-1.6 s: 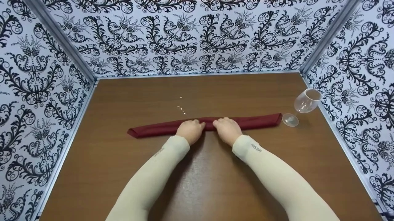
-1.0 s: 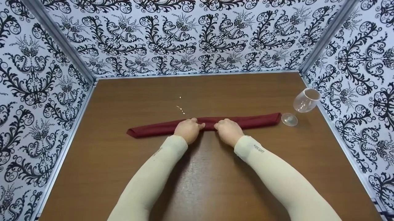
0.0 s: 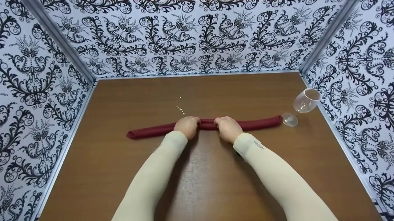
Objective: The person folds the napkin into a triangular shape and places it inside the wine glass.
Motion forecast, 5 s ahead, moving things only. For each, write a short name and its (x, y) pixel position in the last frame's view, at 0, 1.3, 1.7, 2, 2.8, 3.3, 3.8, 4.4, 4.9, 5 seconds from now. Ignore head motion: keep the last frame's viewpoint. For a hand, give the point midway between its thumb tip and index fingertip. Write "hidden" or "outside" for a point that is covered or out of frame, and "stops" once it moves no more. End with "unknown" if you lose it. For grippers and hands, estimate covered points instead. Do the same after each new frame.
left hand: (199, 126) (203, 130) (201, 129) (198, 127) (200, 127) (201, 128) (199, 126) (192, 127) (185, 129) (185, 129)
right hand: (220, 129) (218, 132) (219, 131) (219, 129) (220, 128) (219, 131) (220, 128) (227, 127) stops

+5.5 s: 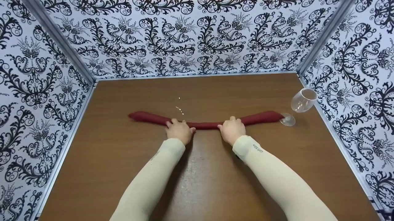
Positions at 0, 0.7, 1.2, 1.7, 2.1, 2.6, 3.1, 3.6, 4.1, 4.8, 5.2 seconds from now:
dark red cloth napkin: (206, 126) (205, 126) (206, 128) (206, 131) (205, 131) (206, 133) (208, 134) (213, 119) (207, 115) stops
left hand: (191, 127) (192, 130) (192, 127) (195, 124) (196, 124) (196, 124) (202, 125) unknown
right hand: (224, 128) (225, 130) (222, 130) (218, 128) (216, 127) (216, 127) (216, 127) (214, 132) (214, 132) (216, 134) (214, 136)

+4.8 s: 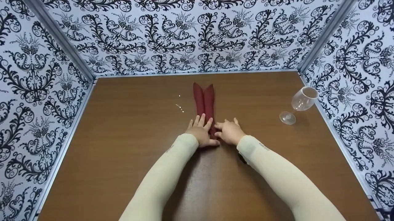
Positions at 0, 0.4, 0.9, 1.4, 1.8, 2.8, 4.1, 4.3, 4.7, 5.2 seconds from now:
clear wine glass: (300, 104) (300, 104) (300, 104) (300, 104) (300, 104) (300, 103) (269, 96) (262, 97) (254, 98) (247, 99)
right hand: (216, 132) (214, 134) (216, 133) (256, 114) (280, 116) (303, 100) (270, 94) (263, 95) (254, 96) (247, 97)

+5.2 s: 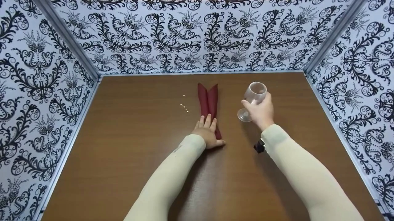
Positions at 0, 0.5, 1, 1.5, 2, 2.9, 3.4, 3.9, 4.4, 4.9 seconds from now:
dark red cloth napkin: (209, 111) (209, 111) (209, 111) (209, 111) (209, 111) (209, 111) (209, 111) (209, 112) (203, 111) (198, 111)
clear wine glass: (253, 99) (244, 101) (238, 103) (235, 105) stops
right hand: (253, 98) (244, 99) (238, 101) (236, 103) (237, 104) (236, 133) (236, 134) unknown

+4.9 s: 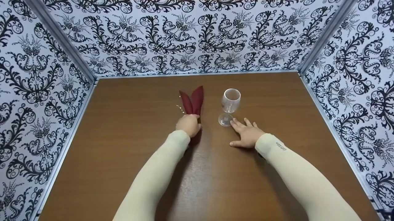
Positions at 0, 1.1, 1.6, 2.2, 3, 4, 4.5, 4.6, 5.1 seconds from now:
dark red cloth napkin: (193, 112) (185, 100) (183, 94) (185, 81) (206, 74) (214, 77) stops
left hand: (201, 123) (195, 105) (192, 95) (196, 82) (218, 76) (225, 80) stops

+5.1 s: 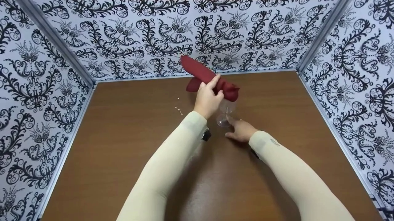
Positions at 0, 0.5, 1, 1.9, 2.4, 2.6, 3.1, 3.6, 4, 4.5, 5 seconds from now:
dark red cloth napkin: (210, 80) (210, 75) (210, 78) (212, 77) (212, 77) (213, 77) (217, 76) (217, 75) (216, 78) (215, 83) (216, 85)
left hand: (222, 83) (231, 82) (231, 83) (232, 85) (231, 86) (233, 86) (236, 89) (235, 85) (234, 89) (232, 88) (229, 86)

